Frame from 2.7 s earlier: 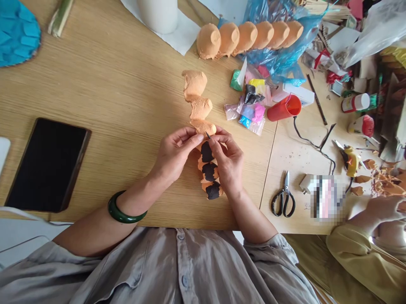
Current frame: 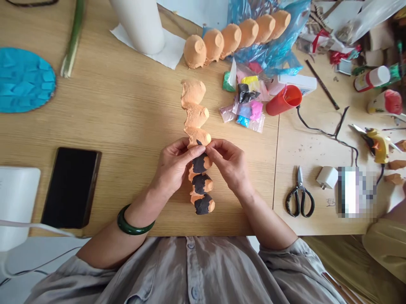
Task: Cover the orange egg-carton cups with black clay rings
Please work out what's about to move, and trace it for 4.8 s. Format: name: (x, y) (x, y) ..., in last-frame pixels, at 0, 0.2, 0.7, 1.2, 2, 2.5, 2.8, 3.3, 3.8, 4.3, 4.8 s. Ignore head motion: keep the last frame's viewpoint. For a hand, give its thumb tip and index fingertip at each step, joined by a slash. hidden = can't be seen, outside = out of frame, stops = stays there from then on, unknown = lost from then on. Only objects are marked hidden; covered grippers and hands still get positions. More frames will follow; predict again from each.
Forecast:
orange egg-carton strip with black rings: (199, 147) (193, 147) (196, 146) (199, 149) (198, 159) (196, 155) (200, 149) (204, 150) (200, 156) (199, 157) (195, 161)
left hand: (208, 144)/(197, 147) (199, 136)/(194, 142) (202, 142)/(196, 143) (203, 140)/(200, 144) (206, 141)/(207, 151) unknown
right hand: (200, 145)/(205, 149) (205, 144)/(203, 146) (203, 146)/(204, 149) (206, 143)/(209, 148) (211, 143)/(215, 146) (218, 131)/(213, 145) (207, 144)/(206, 142) (211, 140)/(209, 144) (206, 145)/(207, 151) (204, 146)/(207, 153) (198, 152)/(204, 158)

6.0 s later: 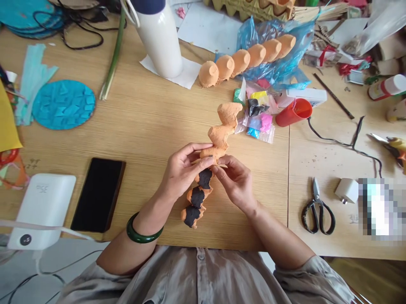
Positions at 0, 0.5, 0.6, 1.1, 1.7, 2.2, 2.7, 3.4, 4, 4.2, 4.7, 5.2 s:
orange egg-carton strip with black rings: (209, 166) (203, 169) (205, 168) (205, 170) (216, 163) (210, 170) (216, 173) (219, 174) (226, 167) (220, 165) (221, 170) (218, 171)
black clay strip: (207, 162) (204, 164) (208, 160) (205, 164) (219, 151) (213, 155) (218, 156) (218, 162) (225, 158) (220, 161) (219, 176) (217, 178)
left hand: (218, 158)/(212, 146) (213, 152)/(207, 150) (211, 148)/(208, 148) (213, 153)/(212, 147) (203, 142)/(211, 139) (218, 165)/(213, 145) (217, 163)/(215, 146) (211, 161)/(213, 149) (212, 154)/(208, 156) (220, 170)/(217, 160) (222, 179)/(218, 174) (219, 173)/(214, 175)
right hand: (212, 166)/(211, 166) (207, 168)/(208, 169) (208, 166)/(210, 166) (206, 171)/(207, 173) (219, 157)/(221, 157) (215, 163)/(217, 161) (219, 161)/(219, 160) (222, 162)/(219, 161) (226, 156)/(229, 158) (226, 159)/(225, 157) (231, 169)/(222, 164) (225, 161)/(225, 167)

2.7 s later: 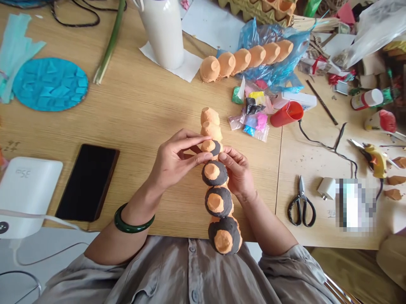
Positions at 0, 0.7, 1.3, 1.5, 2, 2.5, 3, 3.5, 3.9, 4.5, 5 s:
orange egg-carton strip with black rings: (214, 165) (216, 166) (223, 160) (218, 158) (218, 162) (215, 163) (218, 159) (216, 160) (217, 166) (218, 157) (213, 160)
black clay strip: (216, 149) (216, 154) (222, 151) (217, 153) (216, 168) (214, 170) (216, 160) (217, 167) (218, 172) (216, 147) (216, 150)
left hand: (216, 155)/(214, 138) (210, 153)/(211, 142) (211, 145)/(206, 149) (219, 160)/(215, 153) (220, 169)/(216, 165) (217, 163)/(212, 167) (214, 160)/(214, 165) (216, 151)/(205, 165) (219, 156)/(205, 168) (202, 131)/(206, 146) (217, 158)/(209, 135)
right hand: (217, 153)/(216, 153) (220, 154)/(216, 154) (224, 149)/(226, 152) (223, 152)/(222, 151) (228, 161)/(219, 158) (223, 154)/(221, 161) (228, 148)/(226, 157) (226, 152)/(220, 161) (219, 154)/(213, 164) (221, 142)/(217, 148) (222, 147)/(222, 157)

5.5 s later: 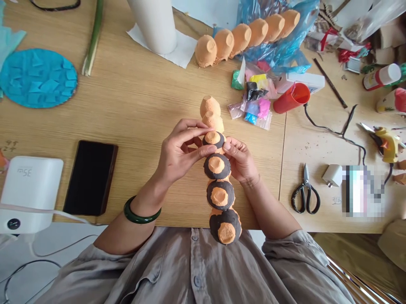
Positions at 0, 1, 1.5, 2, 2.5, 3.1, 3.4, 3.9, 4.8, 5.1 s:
orange egg-carton strip with black rings: (216, 157) (221, 151) (214, 148) (217, 151) (210, 157) (214, 150) (207, 154) (205, 155) (204, 156) (208, 153)
black clay strip: (216, 144) (220, 140) (213, 146) (217, 159) (214, 146) (218, 138) (213, 140) (211, 140) (206, 143) (214, 140)
left hand: (218, 148)/(214, 132) (211, 134)/(213, 138) (215, 138)/(208, 152) (214, 139)/(215, 150) (208, 127)/(214, 141) (211, 138)/(207, 125) (216, 149)/(212, 130) (217, 149)/(212, 133) (217, 143)/(206, 137) (209, 131)/(209, 127)
right hand: (223, 142)/(223, 150) (228, 136)/(226, 141) (224, 139)/(222, 147) (222, 141)/(224, 153) (225, 142)/(213, 147) (227, 138)/(218, 142) (217, 144)/(210, 154) (216, 141)/(209, 155) (212, 145)/(207, 160) (217, 138)/(213, 149)

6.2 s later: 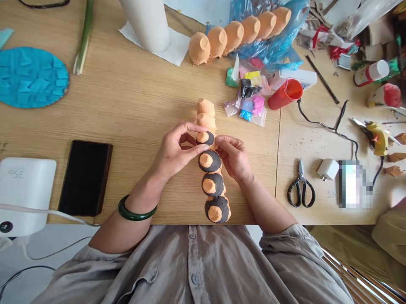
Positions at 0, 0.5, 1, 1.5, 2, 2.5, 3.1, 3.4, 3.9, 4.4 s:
orange egg-carton strip with black rings: (208, 153) (208, 155) (205, 155) (214, 145) (206, 147) (209, 148) (214, 147) (209, 145) (211, 147) (205, 147)
black clay strip: (209, 139) (210, 140) (206, 140) (213, 136) (204, 136) (206, 136) (211, 137) (212, 139) (209, 155) (206, 143)
left hand: (212, 147)/(205, 133) (210, 140)/(206, 130) (210, 149)/(204, 134) (211, 133)/(208, 136) (213, 140)/(201, 141) (211, 137)/(204, 142) (210, 136)/(207, 140) (204, 126)/(206, 137) (207, 132)/(207, 143) (203, 122)/(202, 136)
right hand: (212, 136)/(215, 148) (214, 136)/(215, 150) (208, 137)/(210, 152) (220, 130)/(222, 140) (212, 133)/(210, 140) (212, 134)/(211, 140) (215, 137)/(217, 142) (211, 146)/(212, 147) (217, 138)/(214, 150) (212, 145)/(208, 145)

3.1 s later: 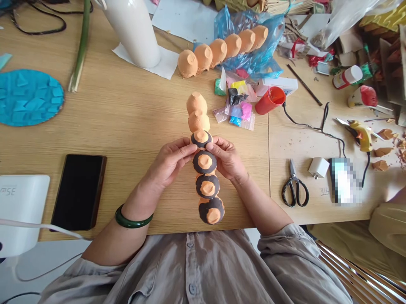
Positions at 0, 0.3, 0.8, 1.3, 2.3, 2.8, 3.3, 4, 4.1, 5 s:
orange egg-carton strip with black rings: (203, 153) (198, 150) (200, 152) (195, 153) (197, 151) (195, 163) stops
black clay strip: (201, 144) (202, 145) (200, 160) (197, 149) stops
small plastic bag of black clay: (235, 96) (235, 96) (235, 96) (235, 96) (235, 96) (235, 96) (235, 96) (234, 98) (236, 94) (186, 145)
left hand: (200, 142)/(198, 146) (194, 133)/(197, 143) (196, 138)/(198, 149) (193, 130)/(194, 142) (193, 134)/(197, 145) (184, 134)/(183, 134) (187, 136)/(187, 130) (187, 138)/(190, 132) (187, 137)/(190, 131) (197, 143)/(177, 116)
right hand: (204, 143)/(208, 147) (200, 151)/(203, 152) (205, 144)/(205, 155) (202, 150)/(200, 151) (203, 134)/(202, 145) (215, 140)/(207, 139) (246, 98)/(249, 85) (241, 95)/(247, 85) (240, 94)/(245, 83) (211, 144)/(209, 153)

